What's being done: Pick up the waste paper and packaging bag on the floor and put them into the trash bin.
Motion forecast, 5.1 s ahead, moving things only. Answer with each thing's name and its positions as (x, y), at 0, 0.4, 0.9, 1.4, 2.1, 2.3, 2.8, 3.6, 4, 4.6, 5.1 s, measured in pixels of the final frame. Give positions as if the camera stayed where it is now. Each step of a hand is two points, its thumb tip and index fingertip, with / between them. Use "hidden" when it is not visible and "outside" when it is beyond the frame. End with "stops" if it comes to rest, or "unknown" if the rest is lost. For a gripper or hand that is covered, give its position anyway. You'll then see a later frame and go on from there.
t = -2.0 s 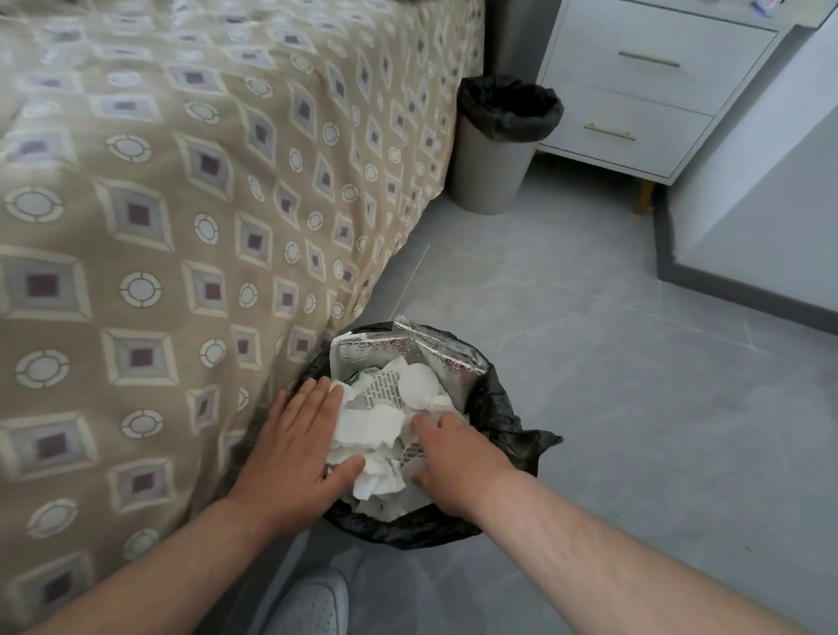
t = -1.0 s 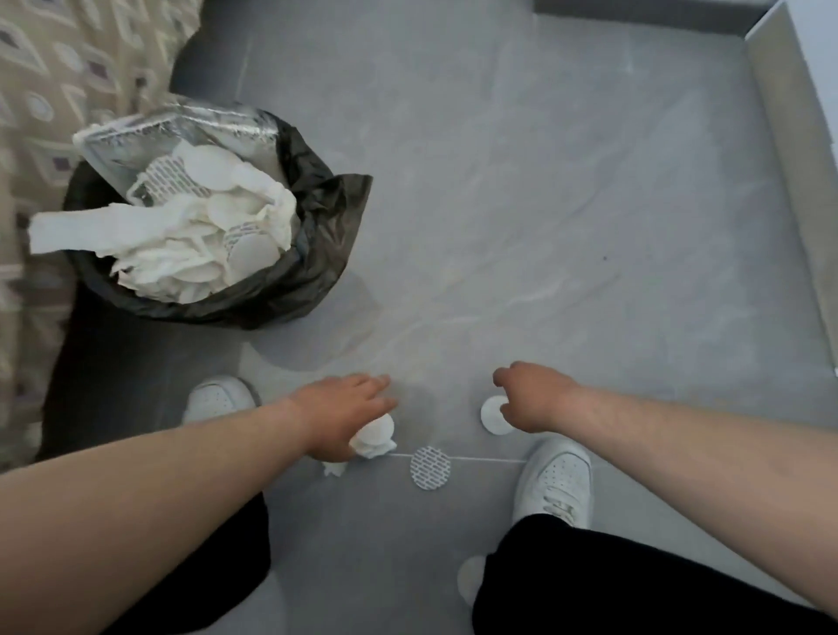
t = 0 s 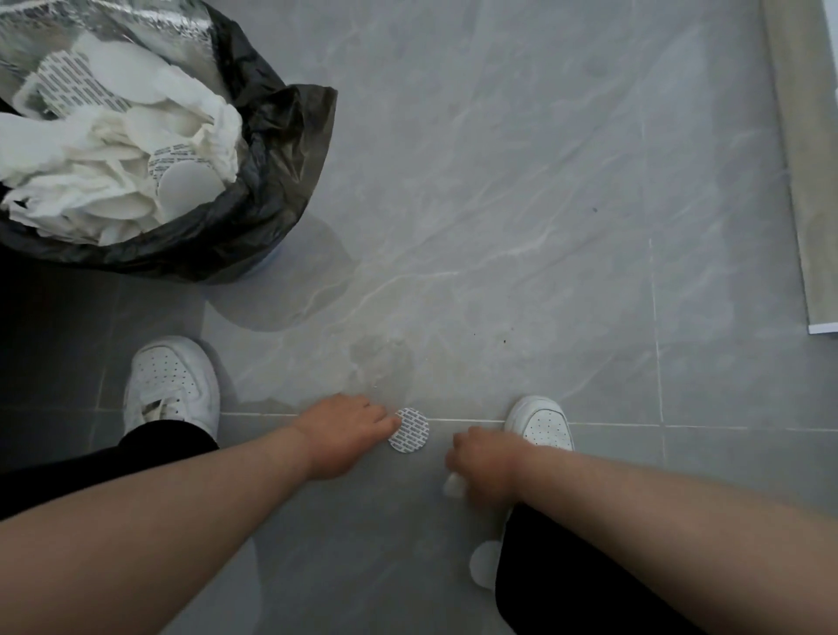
crumpled white tissue with round pad: hidden hidden hidden (366, 422) (359, 421) (357, 416) (370, 368) outside (65, 63) hidden hidden
round printed paper seal: (409, 431) (411, 427) (387, 418) (360, 396) (370, 372) (373, 365) (380, 346) outside (39, 27) hidden hidden
white round paper pad: (454, 486) (451, 481) (447, 475) (444, 470) (430, 476) (431, 476) (421, 358) outside (58, 30) hidden hidden
white round paper pad: (487, 564) (476, 544) (464, 521) (454, 502) (426, 469) (424, 470) (407, 339) outside outside hidden hidden
left hand: (365, 432)/(399, 415) (407, 453)/(430, 435) (380, 445)/(411, 423) (344, 416)/(381, 391) (309, 446)/(335, 424) (306, 435)/(331, 416) (380, 357)/(370, 346) outside (71, 75)/outside (94, 137)/(12, 28) (143, 143)/(92, 44)
right hand: (462, 486)/(456, 463) (447, 535)/(447, 517) (454, 531)/(452, 521) (444, 481)/(452, 462) (457, 522)/(447, 473) (447, 471)/(437, 443) (407, 371)/(422, 358) (166, 33)/outside (148, 61)/(128, 28) (45, 95)/(106, 35) (139, 133)/(157, 108)

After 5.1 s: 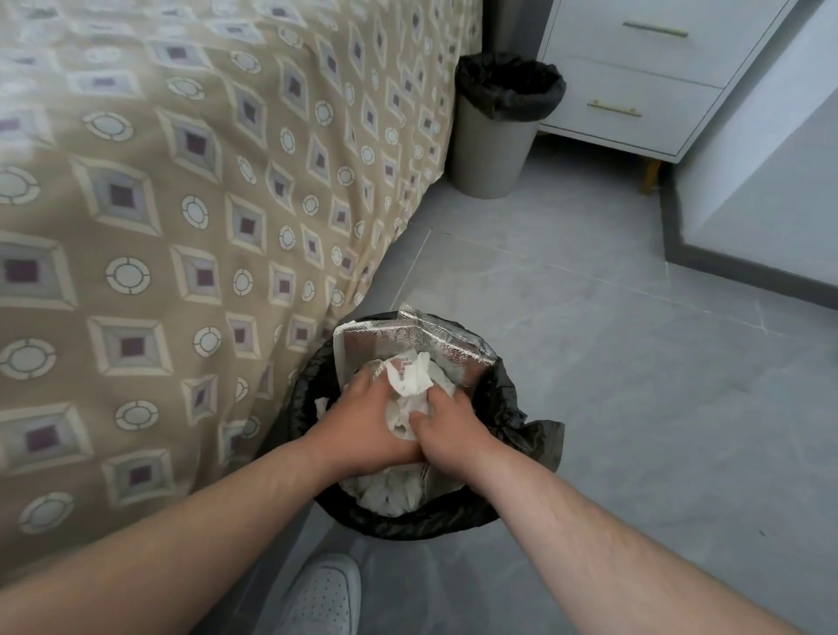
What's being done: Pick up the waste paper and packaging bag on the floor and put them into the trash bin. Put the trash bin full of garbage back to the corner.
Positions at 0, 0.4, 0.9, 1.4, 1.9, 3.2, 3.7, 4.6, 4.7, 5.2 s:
black-lined trash bin full of paper: (411, 428) (418, 427) (506, 323) outside hidden hidden hidden hidden hidden hidden
left hand: (436, 440)/(413, 356) (328, 372)/(347, 379) (413, 263)/(439, 278) outside unknown
right hand: (415, 412)/(420, 385) (522, 392)/(522, 363) (594, 305)/(579, 294) outside unknown

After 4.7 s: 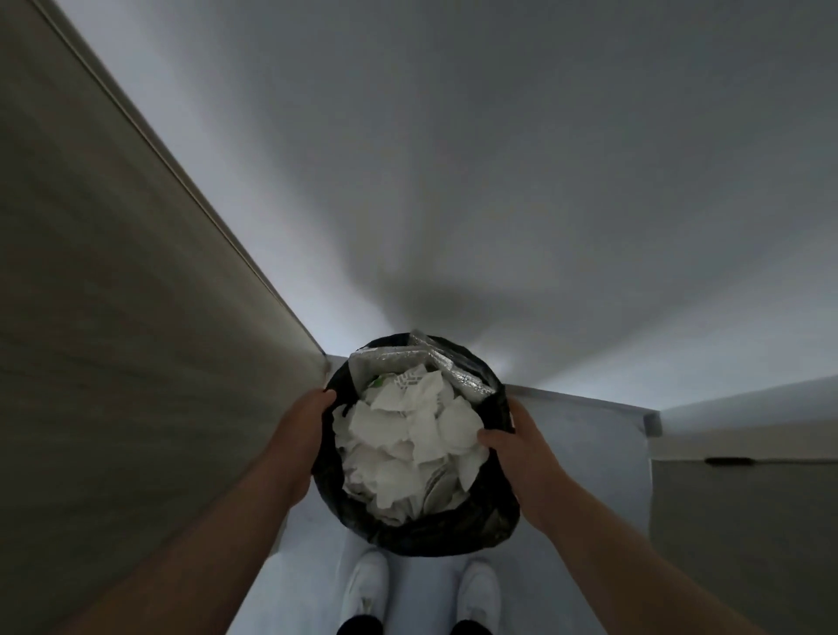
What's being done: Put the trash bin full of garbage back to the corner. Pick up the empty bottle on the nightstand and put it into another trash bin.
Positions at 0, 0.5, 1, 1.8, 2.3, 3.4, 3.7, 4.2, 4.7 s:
black-lined trash bin full of paper: (415, 445) (378, 428) (364, 423) (354, 425) (306, 449) hidden hidden hidden hidden
left hand: (335, 390)/(349, 396) (328, 395)/(338, 403) (323, 389)/(333, 393) (322, 373)/(328, 374) (278, 395)/(290, 395) unknown
right hand: (478, 438)/(480, 403) (416, 431)/(420, 409) (397, 424)/(407, 407) (391, 392)/(395, 384) (345, 396)/(347, 400) unknown

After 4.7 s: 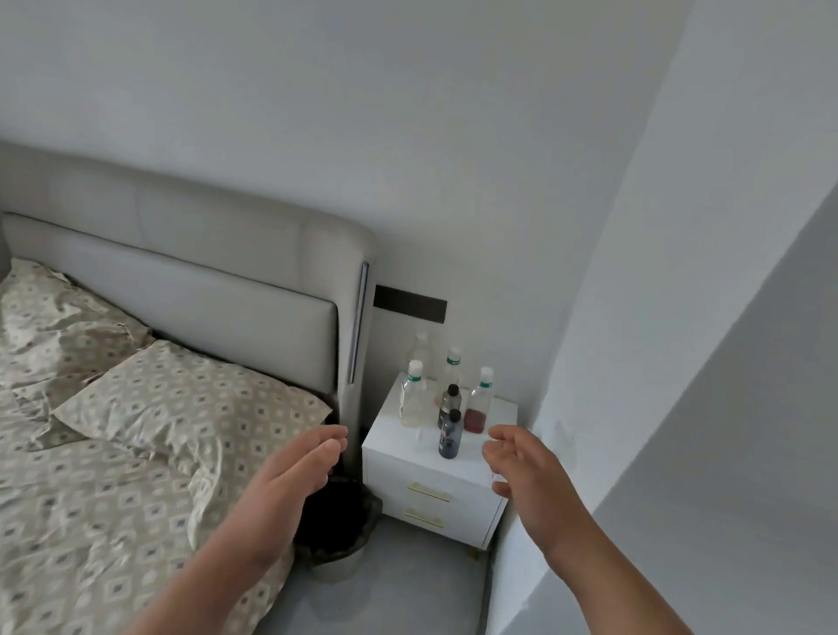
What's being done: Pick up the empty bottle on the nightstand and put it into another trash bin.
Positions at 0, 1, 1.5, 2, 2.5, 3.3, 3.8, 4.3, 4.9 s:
small translucent tube: (419, 436) (419, 436) (419, 436) (412, 422) (340, 447) (323, 510) (325, 522) hidden hidden
dark bottle with black cap: (450, 435) (450, 435) (452, 432) (447, 429) (367, 456) (344, 515) (344, 522) hidden hidden
left hand: (329, 451)/(352, 427) (414, 359)/(411, 365) (421, 435)/(417, 422) (416, 426)/(415, 425) (340, 445)/(341, 443) (324, 508)/(322, 515) (326, 516)/(319, 518) (324, 511)/(328, 507) (356, 388)/(359, 392)
right hand: (482, 444)/(475, 430) (459, 374)/(467, 374) (450, 416)/(457, 407) (445, 410)/(448, 404) (371, 430)/(371, 425) (334, 504)/(335, 501) (337, 510)/(335, 510) (333, 495)/(338, 496) (371, 419)/(368, 420)

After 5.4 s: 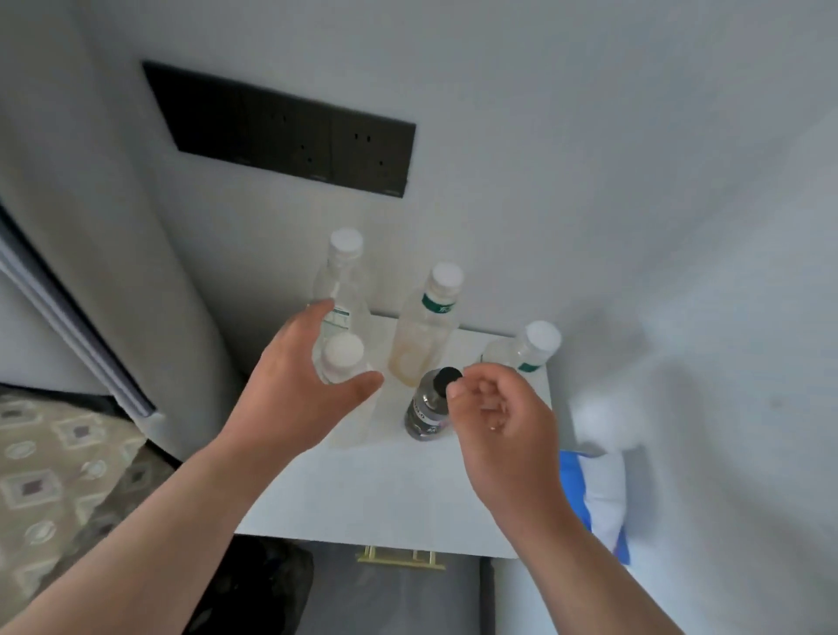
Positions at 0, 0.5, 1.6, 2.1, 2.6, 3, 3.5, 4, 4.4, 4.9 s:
dark bottle with black cap: (431, 403) (430, 400) (228, 598) (254, 572) (255, 564) hidden hidden hidden hidden hidden
clear bottle with green neck band: (346, 386) (312, 383) outside (181, 608) (189, 595) (184, 586) stops
clear bottle with white cap and label: (342, 285) (342, 285) (342, 285) (342, 285) (342, 285) (342, 285) (342, 285) (342, 285) (350, 296) (305, 302)
clear bottle with brown tea residue: (517, 356) (517, 356) (517, 356) (517, 356) (517, 356) (517, 356) (517, 356) (517, 356) (504, 375) (499, 383)
left hand: (379, 372)/(334, 296) (332, 368)/(312, 327) (135, 612)/(125, 579) (168, 609)/(166, 575) (180, 610)/(174, 571) (141, 586)/(148, 574) (59, 493)/(117, 478) (359, 285)/(334, 246) (378, 244)/(357, 215) (312, 264)/(295, 223)
right hand: (446, 383)/(452, 383) (434, 385)/(436, 389) (187, 592)/(195, 566) (221, 584)/(230, 570) (232, 570)/(237, 558) (177, 570)/(189, 555) (209, 492)/(197, 488) (566, 312)/(568, 308) (523, 340)/(542, 304) (517, 361)/(535, 316)

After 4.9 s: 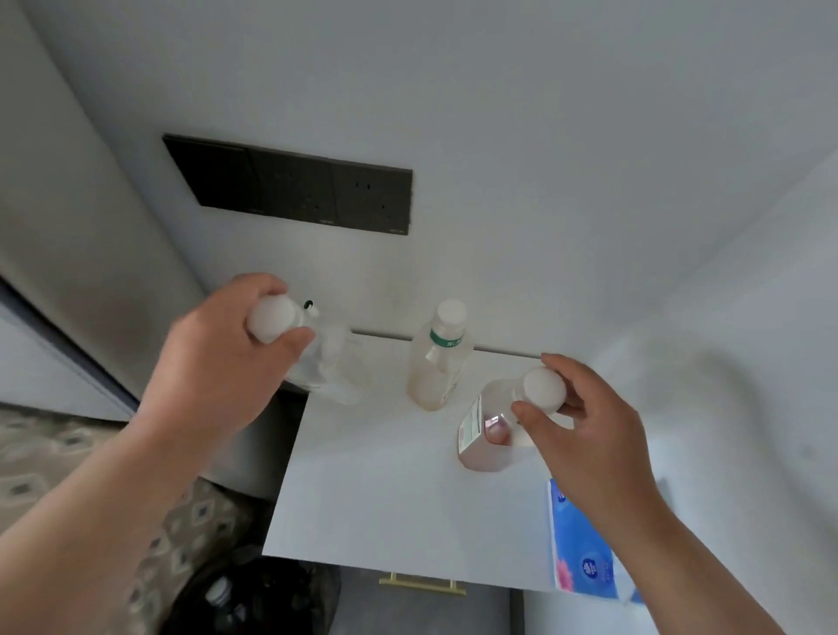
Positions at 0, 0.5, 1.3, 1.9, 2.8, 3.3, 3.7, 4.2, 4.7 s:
clear bottle with white cap and label: (309, 350) (152, 578) outside outside (214, 634) stops
clear bottle with brown tea residue: (504, 420) (326, 517) (252, 610) (264, 601) outside stops
clear bottle with yellowish residue: (439, 356) (439, 356) (439, 356) (439, 356) (439, 356) (439, 356) (443, 353) (429, 370) (291, 465)
left hand: (308, 324)/(291, 287) (86, 549)/(54, 500) (170, 621)/(158, 607) (217, 603)/(205, 584) outside (363, 474)/(332, 420) (376, 487)/(347, 423) (372, 490)/(346, 423) outside
right hand: (515, 406)/(533, 360) (280, 517)/(289, 462) (196, 615)/(205, 584) (231, 596)/(238, 583) (219, 603)/(226, 564) (405, 408)/(409, 385) (417, 343)/(438, 314) (416, 348)/(424, 343) (219, 474)/(216, 469)

